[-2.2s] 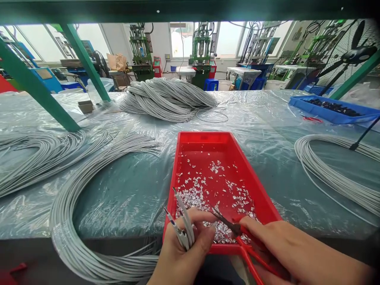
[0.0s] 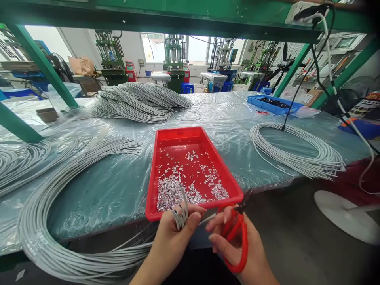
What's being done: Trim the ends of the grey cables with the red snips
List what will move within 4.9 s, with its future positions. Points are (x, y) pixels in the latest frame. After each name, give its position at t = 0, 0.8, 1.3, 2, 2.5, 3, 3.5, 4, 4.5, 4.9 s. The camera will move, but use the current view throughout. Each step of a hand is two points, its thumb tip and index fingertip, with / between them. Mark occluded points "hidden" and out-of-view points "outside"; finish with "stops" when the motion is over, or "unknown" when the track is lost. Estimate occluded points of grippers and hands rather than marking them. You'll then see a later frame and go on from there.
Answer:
red-handled snips: (237, 226) (218, 219) (216, 221) (238, 182) (220, 187) (219, 209) (213, 219) (224, 208) (235, 205) (242, 215)
bunch of grey cables: (180, 216) (173, 214) (173, 217) (186, 211) (171, 214) (173, 213) (171, 215) (159, 226) (179, 220) (181, 220)
left hand: (201, 212)/(204, 215) (198, 207)/(193, 206) (199, 212)/(195, 218) (193, 221)/(206, 212) (189, 201)/(196, 217) (192, 205)/(194, 208) (193, 206)/(191, 212) (186, 213)/(186, 219) (203, 215)/(206, 233) (204, 222)/(206, 245)
right hand: (212, 230)/(222, 224) (226, 233)/(216, 219) (222, 235)/(218, 234) (225, 189)/(225, 184) (195, 204)/(205, 187) (219, 233)/(211, 195) (222, 236)/(214, 226) (221, 228)/(212, 206) (204, 218)/(207, 217) (205, 231)/(214, 228)

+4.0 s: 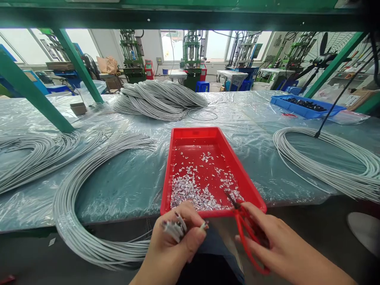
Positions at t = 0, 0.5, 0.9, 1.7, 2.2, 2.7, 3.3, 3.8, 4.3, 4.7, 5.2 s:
red-handled snips: (243, 218) (263, 220) (272, 233) (267, 234) (251, 235) (239, 178) (224, 212) (228, 213) (230, 215) (237, 204) (279, 198)
bunch of grey cables: (177, 229) (196, 225) (199, 225) (192, 216) (192, 218) (186, 215) (179, 210) (180, 214) (182, 214) (182, 206) (204, 251)
left hand: (206, 220)/(204, 226) (224, 225)/(224, 244) (226, 234)/(224, 257) (214, 215)/(217, 233) (217, 211)/(213, 219) (211, 205)/(210, 204) (203, 198)/(202, 200) (208, 200)/(207, 204) (208, 203)/(208, 205) (205, 196)/(204, 198) (228, 254)/(230, 275)
right hand: (240, 240)/(229, 214) (224, 228)/(228, 227) (226, 243)/(236, 241) (220, 221)/(220, 225) (226, 213)/(227, 224) (230, 186)/(232, 185) (234, 237)/(220, 199) (238, 240)/(222, 216) (239, 236)/(225, 216) (234, 223)/(226, 192) (265, 207)/(260, 188)

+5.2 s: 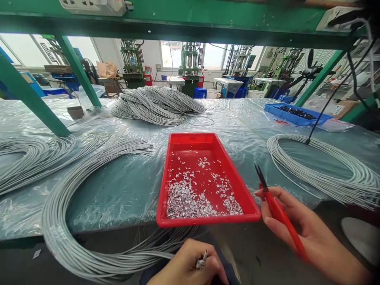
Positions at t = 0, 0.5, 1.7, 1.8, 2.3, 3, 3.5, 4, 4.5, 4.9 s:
red-handled snips: (273, 204) (244, 220) (232, 249) (232, 249) (254, 240) (264, 249) (259, 246) (250, 243) (253, 236) (251, 228)
bunch of grey cables: (201, 260) (191, 242) (180, 246) (181, 244) (168, 248) (185, 249) (187, 245) (187, 243) (187, 234) (191, 234)
left hand: (225, 262)/outside (219, 243)/(213, 246) (212, 236)/(212, 241) (208, 234)/(210, 239) (200, 237)/(204, 244) (217, 240)/(220, 246) (215, 230)/(217, 239) (214, 226)/(217, 235) (211, 218)/(212, 226) (217, 222)/(217, 230)
right hand: (260, 214)/(255, 194) (236, 241)/(232, 208) (244, 273)/(236, 257) (241, 270)/(234, 256) (252, 248)/(245, 247) (219, 237)/(225, 244) (221, 230)/(219, 226) (224, 224)/(221, 226) (222, 219)/(221, 220) (219, 215)/(218, 220)

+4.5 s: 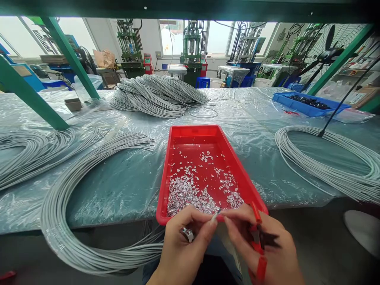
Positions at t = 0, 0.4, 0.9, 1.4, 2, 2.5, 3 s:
red-handled snips: (261, 240) (259, 230) (235, 234) (233, 236) (233, 236) (235, 241) (235, 236)
left hand: (214, 218)/(214, 227) (221, 223)/(220, 230) (213, 216)/(214, 227) (212, 221)/(217, 233) (216, 220)/(218, 235) (215, 225)/(221, 239) (212, 219)/(215, 231)
right hand: (226, 220)/(225, 221) (223, 215)/(221, 220) (248, 265)/(239, 223) (248, 268)/(237, 225) (247, 270)/(236, 228) (249, 255)/(244, 221) (256, 260)/(239, 228)

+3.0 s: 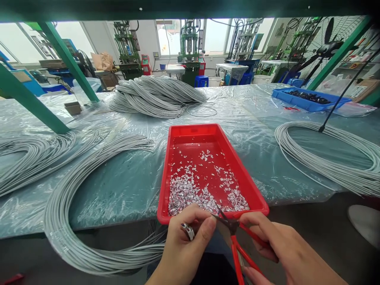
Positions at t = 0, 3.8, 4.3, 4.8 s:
red-handled snips: (236, 234) hidden (234, 232) (243, 226)
bunch of grey cables: (188, 230) (180, 224) (183, 222) (181, 227)
left hand: (213, 217)/(216, 229) (209, 214)/(206, 222) (204, 212)/(210, 218) (212, 213)/(213, 211)

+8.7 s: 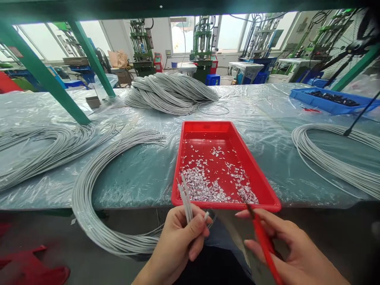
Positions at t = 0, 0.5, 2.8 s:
red-handled snips: (259, 231) (251, 224) (244, 235)
bunch of grey cables: (188, 208) (194, 218) (194, 217)
left hand: (201, 214)/(206, 224) (215, 219)/(219, 228) (218, 216)/(221, 221)
right hand: (241, 231)/(236, 214) (218, 214)/(222, 220) (257, 249)/(248, 239)

